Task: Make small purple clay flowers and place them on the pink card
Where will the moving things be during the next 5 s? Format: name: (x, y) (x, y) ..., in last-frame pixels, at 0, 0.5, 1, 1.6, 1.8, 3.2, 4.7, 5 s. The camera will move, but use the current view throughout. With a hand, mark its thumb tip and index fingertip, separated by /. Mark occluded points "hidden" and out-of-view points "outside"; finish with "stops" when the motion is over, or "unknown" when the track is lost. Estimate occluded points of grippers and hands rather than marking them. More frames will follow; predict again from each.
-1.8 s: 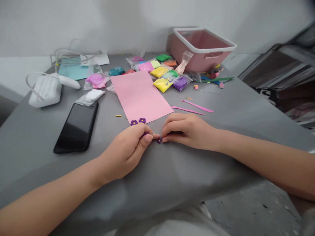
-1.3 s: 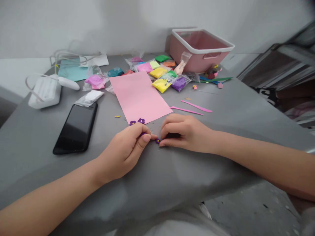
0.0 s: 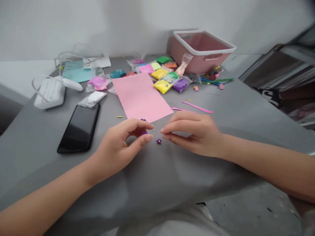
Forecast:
lump of purple clay: (144, 133) (158, 147) (157, 141) (159, 144) (160, 144) (158, 143) (145, 128) (143, 130)
left hand: (151, 137)/(152, 129) (162, 150)/(163, 131) (159, 145)/(158, 132) (160, 148)/(159, 135) (161, 150)/(160, 136) (161, 150)/(159, 137) (148, 124)/(146, 129) (145, 123)/(150, 132)
right hand: (166, 136)/(162, 137) (165, 150)/(159, 146) (168, 144)/(162, 144) (165, 149)/(161, 146) (166, 154)/(161, 146) (177, 110)/(174, 117) (167, 142)/(176, 139) (168, 144)/(185, 142)

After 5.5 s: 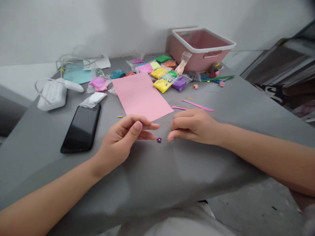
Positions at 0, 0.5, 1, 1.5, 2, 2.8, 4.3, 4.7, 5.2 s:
lump of purple clay: (142, 124) (135, 124) (137, 124) (138, 124) (138, 124) (138, 124) (146, 133) stops
left hand: (145, 122)/(149, 125) (135, 115)/(142, 130) (135, 115)/(140, 125) (148, 124)/(146, 122) (149, 124)/(149, 123) (147, 123)/(148, 124) (153, 135)/(156, 133) stops
right hand: (168, 140)/(176, 136) (168, 139)/(167, 136) (169, 136)/(163, 137) (169, 143)/(165, 142) (171, 140)/(165, 138) (169, 138)/(165, 141) (168, 143)/(163, 144) (168, 144)/(160, 142) (169, 147)/(161, 144)

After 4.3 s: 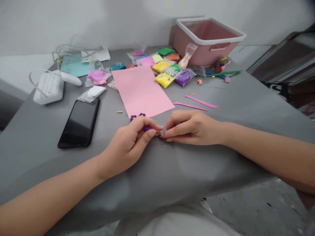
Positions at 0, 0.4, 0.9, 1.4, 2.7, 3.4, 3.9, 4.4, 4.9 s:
lump of purple clay: (147, 129) (147, 129) (147, 129) (147, 128) (140, 125) (139, 124) (139, 124) (138, 123) hidden
left hand: (154, 132)/(157, 130) (155, 132)/(159, 130) (155, 132)/(158, 130) (153, 130)/(158, 130) (148, 127)/(150, 127) (148, 126)/(150, 125) (147, 126)/(150, 125) (147, 124)/(149, 124) (137, 117)/(143, 128)
right hand: (169, 141)/(164, 141) (169, 142)/(161, 139) (170, 145)/(162, 141) (170, 146)/(161, 140) (170, 150)/(159, 139) (171, 150)/(158, 136) (171, 147)/(159, 139) (170, 148)/(159, 139) (174, 112)/(170, 113)

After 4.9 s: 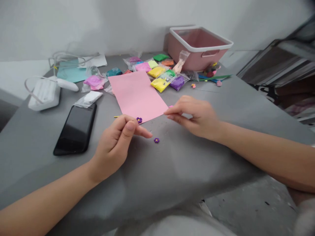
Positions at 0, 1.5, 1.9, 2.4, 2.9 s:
small purple clay flower: (157, 140) hidden (158, 140) (153, 136) (148, 131)
lump of purple clay: hidden hidden hidden (148, 138) (127, 116)
pink plastic sculpting tool: hidden (188, 104) (193, 99) (202, 87) (190, 114)
left hand: (133, 122)/(139, 132) (151, 144)/(157, 147) (156, 145)/(157, 139) (155, 141)/(156, 138) (152, 124)/(136, 119)
right hand: (169, 116)/(165, 117) (188, 108)/(179, 105) (189, 102)/(179, 99) (191, 92)/(184, 96) (181, 119)/(173, 122)

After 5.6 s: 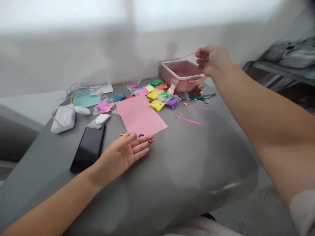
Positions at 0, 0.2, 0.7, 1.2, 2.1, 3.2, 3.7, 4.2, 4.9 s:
small purple clay flower: (151, 140) (145, 134) (144, 140) (144, 142) (145, 144) (147, 147) (149, 148) (151, 139) (155, 152)
lump of purple clay: (129, 135) (125, 133) (125, 136) (126, 138) (127, 139) (129, 140) (129, 139) (117, 127) (139, 156)
pink plastic sculpting tool: hidden (171, 74) (158, 124) (158, 125) (158, 128) (164, 123) (160, 145) (162, 134) (170, 151)
pink card with purple flowers: (140, 117) (140, 117) (140, 117) (140, 117) (140, 117) (140, 117) (140, 117) (140, 117) (142, 131)
left hand: (137, 132)/(137, 135) (128, 125)/(131, 131) (136, 133)/(133, 136) (145, 146)/(133, 140) (145, 146)/(133, 142) (149, 149)/(136, 142) (152, 150)/(135, 141) (136, 143)/(126, 131) (148, 171)/(146, 152)

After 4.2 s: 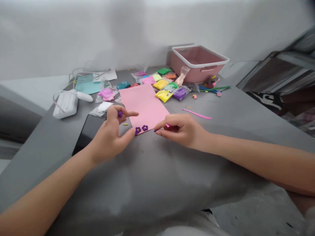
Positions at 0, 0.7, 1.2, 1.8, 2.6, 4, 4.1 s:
small purple clay flower: (156, 130) (159, 145) (158, 146) stops
lump of purple clay: (120, 115) (142, 147) (145, 146) hidden hidden hidden hidden
pink plastic sculpting tool: (168, 126) (176, 144) (175, 149) (173, 150) (173, 150) (183, 157) (182, 156)
pink card with purple flowers: (144, 107) (146, 122) stops
left hand: (139, 134)/(129, 120) (151, 163)/(150, 144) (152, 159)/(152, 148) (150, 158)/(150, 148) stops
right hand: (157, 133)/(154, 132) (165, 146)/(159, 148) (163, 149)/(159, 149) (164, 149)/(159, 150) (165, 149)/(159, 150) (165, 155)/(159, 150) (165, 156)/(159, 149)

